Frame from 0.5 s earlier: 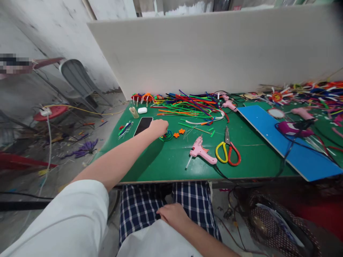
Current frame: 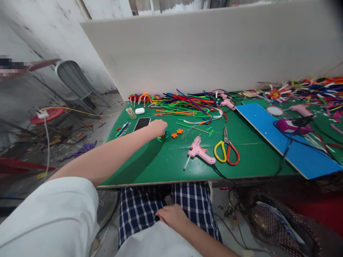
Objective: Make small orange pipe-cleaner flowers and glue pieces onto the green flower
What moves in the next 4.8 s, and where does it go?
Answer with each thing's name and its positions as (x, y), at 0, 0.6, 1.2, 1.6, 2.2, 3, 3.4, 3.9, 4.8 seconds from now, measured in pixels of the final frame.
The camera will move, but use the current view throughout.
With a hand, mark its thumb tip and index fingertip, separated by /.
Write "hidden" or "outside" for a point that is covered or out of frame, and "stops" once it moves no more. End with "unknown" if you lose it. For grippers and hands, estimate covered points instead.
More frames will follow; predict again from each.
small orange pipe-cleaner flower: (174, 135) (174, 135) (174, 135) (174, 135) (174, 135) (174, 135) (176, 135) (157, 155) (138, 177)
pink hot glue gun: (198, 151) (198, 151) (198, 151) (198, 151) (198, 151) (198, 151) (198, 151) (198, 151) (211, 183)
left hand: (162, 132)/(163, 132) (162, 132)/(161, 130) (163, 133)/(163, 132) (165, 132)/(163, 132) (163, 129)/(164, 132) (173, 133)/(170, 131) (177, 137)/(174, 136) (157, 157)/(159, 154) (141, 181)/(139, 178)
right hand: (159, 219)/(157, 216) (159, 220)/(157, 218) (160, 220)/(156, 218) (160, 220)/(156, 218) (160, 220)/(156, 218) (158, 221)/(157, 219) (160, 218)/(156, 217) (199, 164)/(199, 153) (220, 199)/(192, 192)

